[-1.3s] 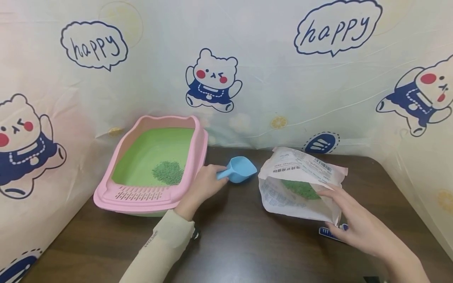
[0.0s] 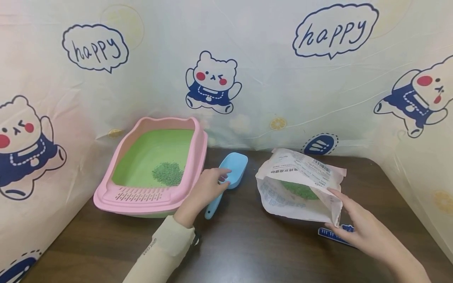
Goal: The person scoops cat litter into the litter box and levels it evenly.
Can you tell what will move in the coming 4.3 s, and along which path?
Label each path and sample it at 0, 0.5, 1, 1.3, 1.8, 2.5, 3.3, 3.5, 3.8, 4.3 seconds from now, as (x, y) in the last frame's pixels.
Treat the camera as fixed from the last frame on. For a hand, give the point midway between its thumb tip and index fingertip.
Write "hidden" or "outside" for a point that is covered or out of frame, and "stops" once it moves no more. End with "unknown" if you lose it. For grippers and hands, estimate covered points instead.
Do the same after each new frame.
light blue plastic scoop: (230, 176) (228, 167) stops
left hand: (225, 176) (252, 178) (252, 179) (249, 179) (243, 176) (241, 175) (295, 197) stops
right hand: (321, 208) (329, 216) (326, 222) (330, 218) (350, 220) (353, 209) (352, 198) (354, 199) (353, 196) (313, 207)

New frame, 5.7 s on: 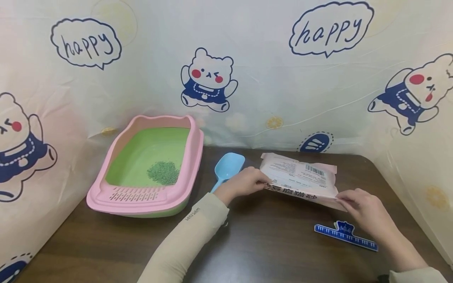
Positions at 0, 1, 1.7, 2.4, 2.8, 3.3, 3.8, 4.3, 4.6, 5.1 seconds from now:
blue piano-pattern bag clip: (345, 234) (345, 234) (345, 238) (350, 225) (357, 216) (352, 213) (343, 209) (326, 206) (317, 204) (305, 201)
right hand: (331, 202) (342, 218) (340, 234) (351, 232) (360, 221) (358, 219) (347, 216) (333, 211) (325, 209) (313, 204)

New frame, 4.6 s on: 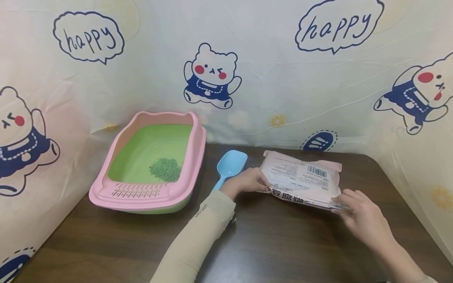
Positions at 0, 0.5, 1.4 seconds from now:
blue piano-pattern bag clip: (322, 204) (309, 200) (297, 197)
right hand: (329, 208) (317, 204) (303, 202)

